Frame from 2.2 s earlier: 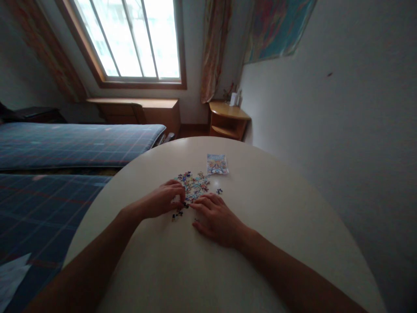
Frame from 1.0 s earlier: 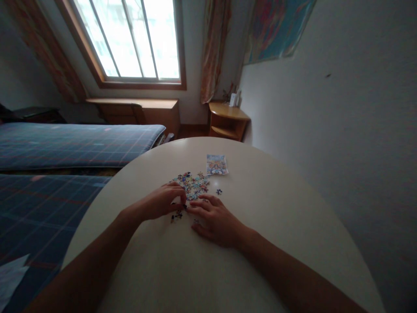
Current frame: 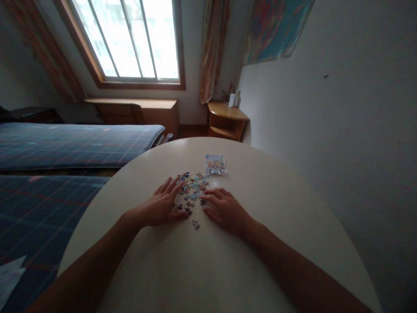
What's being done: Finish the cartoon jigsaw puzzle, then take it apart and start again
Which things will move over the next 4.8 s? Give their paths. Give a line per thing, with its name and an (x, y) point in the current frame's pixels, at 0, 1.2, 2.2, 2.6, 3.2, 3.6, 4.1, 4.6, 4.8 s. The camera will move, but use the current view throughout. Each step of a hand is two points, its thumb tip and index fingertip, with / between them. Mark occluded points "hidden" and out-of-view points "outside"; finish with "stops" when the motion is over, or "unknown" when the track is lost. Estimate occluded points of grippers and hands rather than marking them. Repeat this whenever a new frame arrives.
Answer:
left hand: (187, 213)/(185, 183) (194, 203)/(197, 195) (205, 210)/(211, 204) (201, 205)/(207, 196) (194, 200)/(197, 191) (197, 198)/(200, 183) (192, 185)/(194, 178) (195, 179)/(196, 178) (195, 181)/(196, 179)
right hand: (205, 209)/(200, 198) (212, 203)/(206, 197) (223, 205)/(215, 198) (222, 199)/(215, 197) (213, 204)/(211, 202) (216, 202)/(207, 198) (211, 202)/(207, 197) stops

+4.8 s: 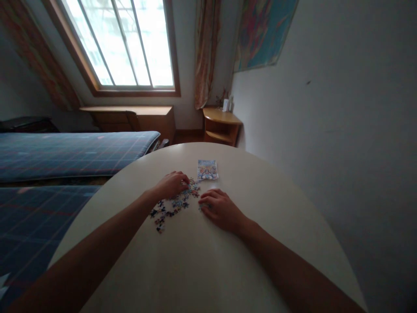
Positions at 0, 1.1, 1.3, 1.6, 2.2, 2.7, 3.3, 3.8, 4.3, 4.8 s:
whitish puzzle piece: hidden hidden hidden hidden (201, 182) (207, 187) hidden hidden hidden (210, 188)
left hand: (187, 186)/(188, 185) (195, 202)/(197, 202) (195, 205)/(196, 206) (196, 203)/(198, 198) (190, 200)/(194, 193) (185, 194)/(190, 189) (184, 193)/(187, 191) (185, 188)/(186, 189) (199, 196)/(197, 197) (196, 205)/(198, 199)
right hand: (203, 208)/(199, 204) (210, 211)/(207, 209) (213, 205)/(207, 202) (213, 201)/(206, 197) (206, 188)/(200, 181) (214, 195)/(209, 188) (209, 200)/(205, 193) (207, 199)/(204, 193) (204, 197)/(201, 193) (207, 197)/(203, 195)

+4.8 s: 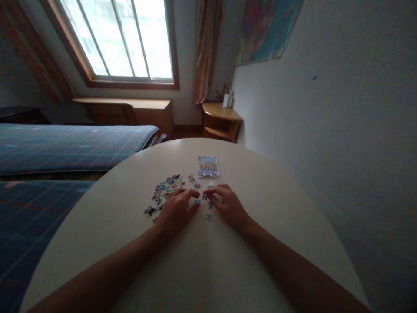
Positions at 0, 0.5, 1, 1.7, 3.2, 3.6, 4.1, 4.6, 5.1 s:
light blue puzzle piece: hidden hidden hidden hidden (202, 208) (202, 208) (202, 208) (201, 221) (199, 224)
blue patterned puzzle piece: hidden hidden hidden hidden hidden hidden hidden (178, 200) (189, 209)
left hand: (195, 203)/(198, 197) (193, 201)/(197, 197) (192, 202)/(196, 198) (191, 202)/(196, 199) (174, 182)/(176, 182) (175, 187)/(176, 187) (176, 203)/(178, 201) (175, 203)/(178, 200) (184, 208)/(188, 209)
right hand: (208, 195)/(203, 193) (207, 199)/(200, 198) (203, 207)/(199, 199) (203, 205)/(201, 200) (204, 210)/(202, 204) (220, 205)/(214, 206) (218, 205)/(216, 205) (209, 231)/(205, 230) (202, 212)/(194, 198)

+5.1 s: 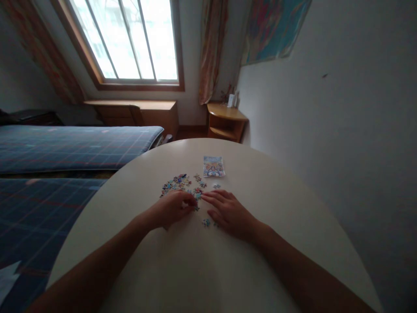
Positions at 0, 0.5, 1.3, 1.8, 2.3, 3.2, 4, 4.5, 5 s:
turquoise puzzle piece: (199, 197) (201, 199) (208, 205) stops
blue and white puzzle piece: hidden hidden (171, 183) (195, 192) (209, 198) (208, 201) (208, 200) (187, 190) (159, 186)
left hand: (191, 207)/(195, 208) (169, 181)/(170, 177) (170, 182)/(169, 182) (197, 191)/(191, 193) (204, 199)/(202, 200) (203, 201)/(204, 198) (206, 204)/(207, 200) (186, 193)/(186, 191) (157, 187)/(157, 188)
right hand: (209, 212)/(201, 197) (208, 214)/(200, 205) (212, 210)/(208, 208) (212, 207)/(207, 203) (210, 204)/(207, 197) (209, 208)/(204, 196) (214, 202)/(208, 194) (214, 202)/(208, 195) (211, 206)/(207, 194)

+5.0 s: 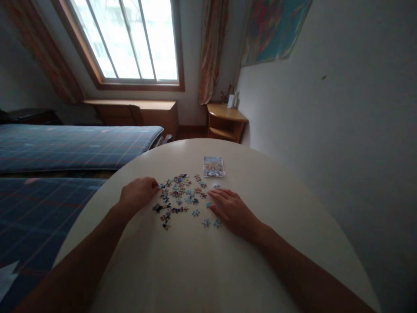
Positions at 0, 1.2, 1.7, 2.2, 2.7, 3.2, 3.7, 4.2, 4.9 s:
sky blue puzzle piece: hidden hidden hidden hidden hidden hidden (193, 197) (196, 223) (200, 241)
left hand: (157, 187)/(157, 188) (210, 225)/(217, 214) (172, 188)/(174, 190) (171, 190)/(174, 190) (186, 193)/(189, 188) (186, 194)/(186, 192) (190, 193)/(189, 196) (190, 219)/(190, 227) (184, 204)/(188, 203)
right hand: (211, 206)/(207, 194) (226, 207)/(222, 206) (225, 206)/(221, 204) (226, 206)/(222, 204) (225, 207)/(221, 204) (225, 206)/(221, 204) (226, 202)/(224, 201) (219, 222)/(219, 223) (214, 222)/(210, 217)

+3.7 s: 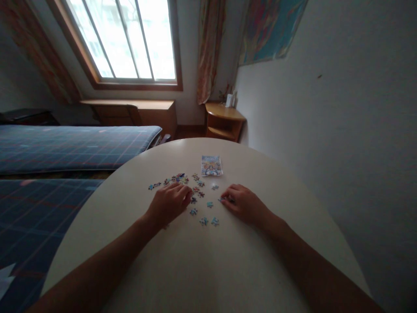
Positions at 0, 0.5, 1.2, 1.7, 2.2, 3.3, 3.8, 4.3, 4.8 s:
sky blue puzzle piece: (191, 196) (194, 222) (198, 239) stops
turquoise puzzle piece: hidden (187, 200) (187, 200) (187, 200) (183, 200) (208, 203) stops
left hand: (188, 192)/(187, 195) (188, 217)/(188, 225) (182, 202)/(186, 202) (184, 203)/(188, 199) (183, 205)/(184, 203) (204, 211)/(208, 211) (205, 211)/(209, 212) (205, 211)/(208, 211) (204, 210)/(209, 208)
right hand: (224, 201)/(222, 199) (217, 220)/(217, 221) (212, 221)/(208, 215) (211, 226)/(206, 224) (215, 212)/(209, 205) (217, 200)/(213, 199) (215, 203)/(209, 202) (214, 205)/(211, 205) (221, 204)/(214, 203)

